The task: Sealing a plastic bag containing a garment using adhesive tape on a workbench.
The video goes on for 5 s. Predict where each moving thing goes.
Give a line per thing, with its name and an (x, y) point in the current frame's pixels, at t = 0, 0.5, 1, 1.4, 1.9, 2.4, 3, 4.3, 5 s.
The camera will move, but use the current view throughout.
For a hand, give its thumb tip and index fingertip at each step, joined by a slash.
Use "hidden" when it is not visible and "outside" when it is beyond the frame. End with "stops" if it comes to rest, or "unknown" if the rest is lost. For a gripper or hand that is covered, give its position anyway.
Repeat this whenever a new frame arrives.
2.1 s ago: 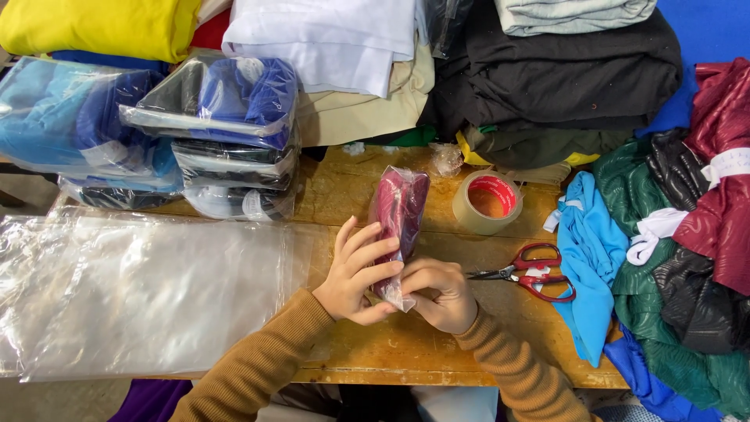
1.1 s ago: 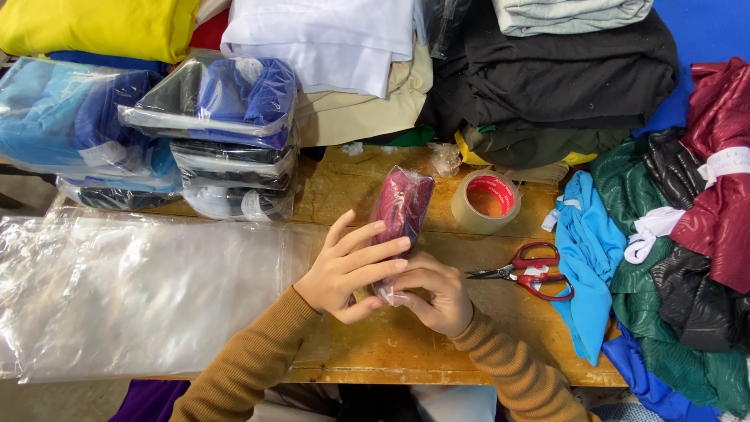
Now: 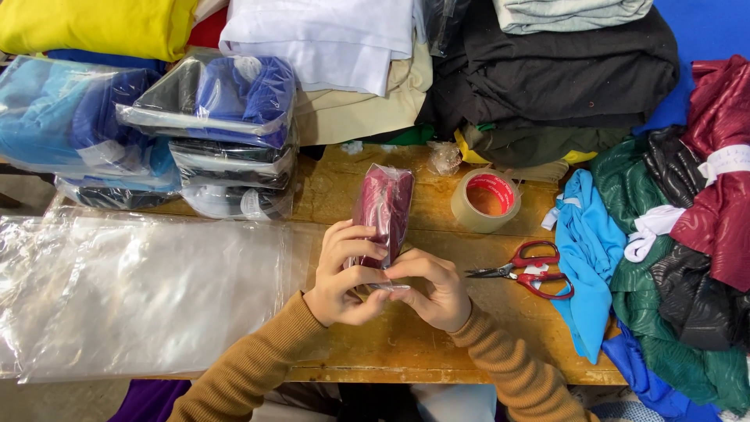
maroon garment in clear plastic bag: (382, 223) (359, 218) (355, 219) (357, 218) (357, 218) (362, 215) (359, 219) stops
small piece of clear tape: hidden hidden hidden hidden hidden hidden hidden (510, 203) (377, 258)
left hand: (388, 295)/(386, 279) (401, 280)/(392, 265) (396, 286)/(385, 273) (394, 276)/(388, 273) (384, 260)/(379, 260) (379, 251)/(384, 251) (378, 289)/(371, 251) (386, 290)/(378, 252) (384, 287)/(362, 245)
right hand: (388, 290)/(385, 272) (399, 268)/(392, 262) (403, 281)/(388, 267) (397, 271)/(387, 258) (391, 261)/(400, 258) (390, 243)/(393, 243) (525, 178)/(526, 168) (508, 210)/(509, 215) (380, 253)/(374, 255)

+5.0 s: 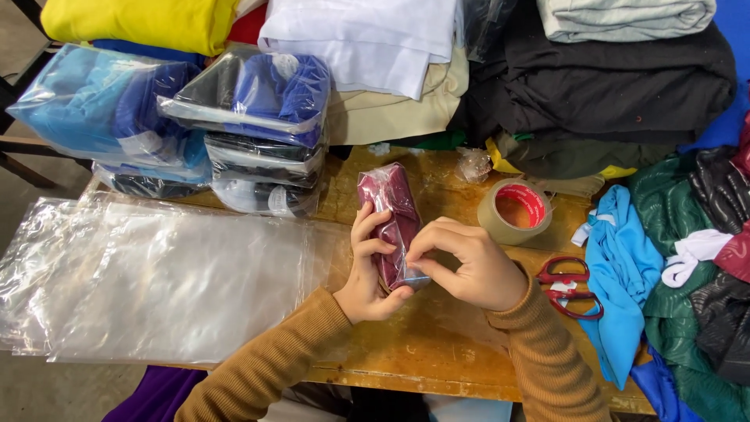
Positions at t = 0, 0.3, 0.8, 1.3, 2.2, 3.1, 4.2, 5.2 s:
small piece of clear tape: (409, 265) (414, 263) (453, 296) (420, 281) (417, 274) (424, 273) (431, 275) (421, 263)
left hand: (413, 295)/(392, 250) (418, 295)/(391, 251) (416, 285)/(391, 254) (417, 282)/(393, 251) (420, 280)/(395, 251) (421, 272)/(412, 264) (424, 276)/(419, 266) (416, 280)/(412, 275)
right hand: (411, 260)/(407, 262) (414, 257)/(413, 261) (440, 299)/(445, 297) (422, 277)/(417, 284) (418, 264)/(415, 267) (434, 272)/(425, 279) (437, 277)/(441, 275) (424, 262)/(417, 240)

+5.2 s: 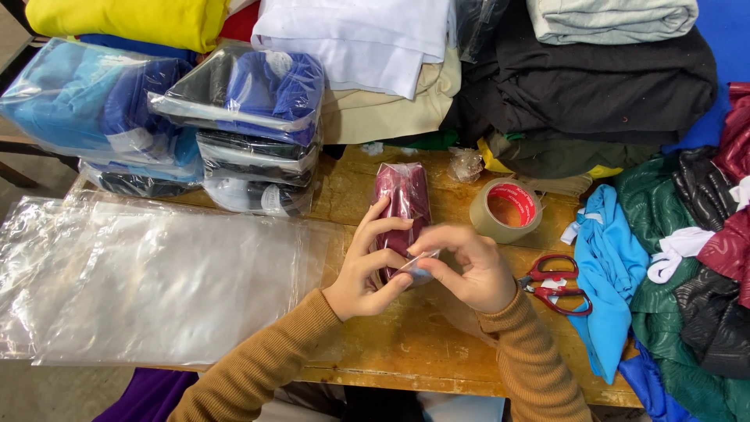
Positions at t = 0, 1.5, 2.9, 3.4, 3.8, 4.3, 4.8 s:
maroon garment in clear plastic bag: (402, 220) (403, 223) (390, 221) (410, 206) (404, 218) (398, 214) (399, 211)
left hand: (411, 277)/(407, 272) (407, 282)/(405, 251) (314, 203)/(348, 181) (372, 225)/(373, 196) (362, 244)/(369, 190) (368, 218)/(360, 186) (369, 219)/(344, 169)
right hand: (419, 259)/(413, 237) (413, 243)/(431, 205) (395, 262)/(419, 210) (414, 243)/(422, 242) (411, 233)/(466, 192) (412, 230)/(439, 191) (411, 244)/(437, 195)

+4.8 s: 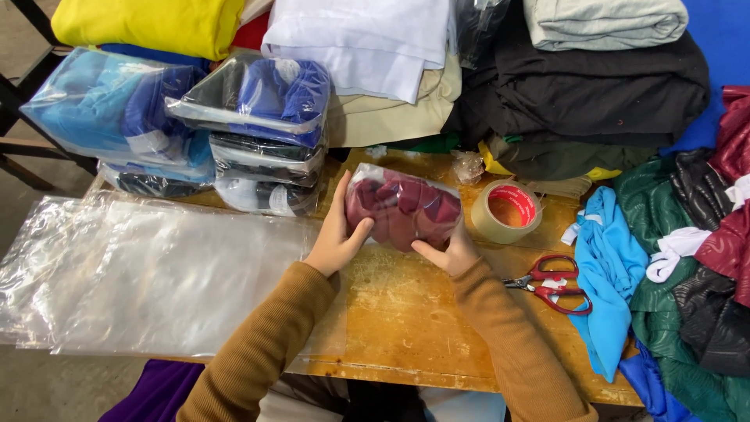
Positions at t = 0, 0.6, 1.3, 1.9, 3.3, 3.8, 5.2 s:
maroon garment in clear plastic bag: (401, 210) (402, 185) (368, 179) (373, 173) stops
left hand: (372, 218)/(349, 170) (373, 220)/(361, 183) (372, 218)/(350, 189) (371, 207)/(351, 178) (359, 220)/(368, 196) (396, 265)/(401, 255) (397, 262)/(405, 231)
right hand: (413, 243)/(439, 196) (410, 218)/(446, 193) (393, 207)/(416, 176) (389, 214)/(419, 176) (383, 258)/(380, 256) (410, 279)/(415, 265) (662, 205)/outside

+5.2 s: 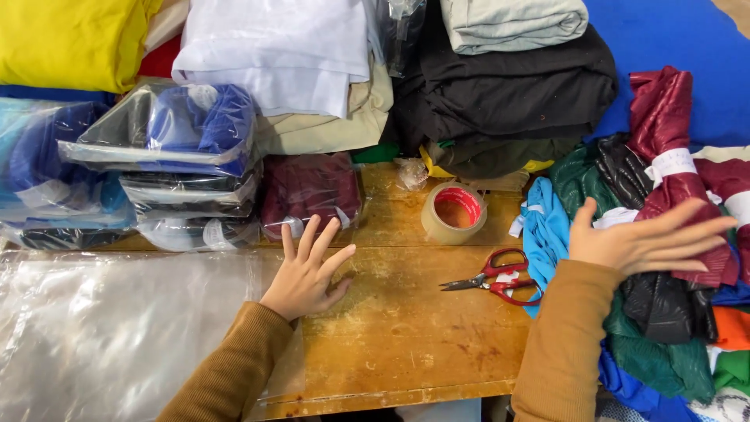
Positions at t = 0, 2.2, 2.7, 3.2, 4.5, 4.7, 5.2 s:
maroon fabric bundle with wide white band: (673, 173) (729, 171) (738, 180) outside stops
shiny black fabric bundle with white tie: (650, 264) (650, 264) (650, 264) (650, 264) (650, 264) (704, 248) (686, 228)
left hand: (351, 279)/(354, 246) (345, 272)/(355, 247) (349, 274)/(361, 246) (350, 278)/(361, 252) (352, 278)/(364, 255) stops
right hand: (591, 189)/(699, 204) (738, 205)/outside unknown

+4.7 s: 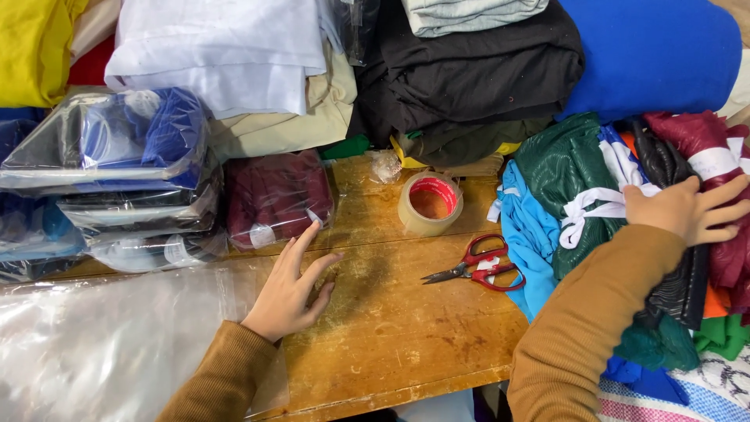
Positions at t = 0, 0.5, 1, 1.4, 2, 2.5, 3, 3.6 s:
maroon fabric bundle with white knot: (683, 211) (683, 211) (683, 211) (630, 179) (623, 181) (589, 187) stops
shiny black fabric bundle with white tie: (675, 223) (658, 202) (586, 181) (507, 227) stops
right hand: (634, 186)/(691, 186) (654, 177)/(672, 186) (608, 162)/(604, 160) (630, 184)/(679, 175) (642, 182)/(660, 177) (644, 177)/(649, 220) (625, 208)/(627, 203) (627, 215)/(655, 194)

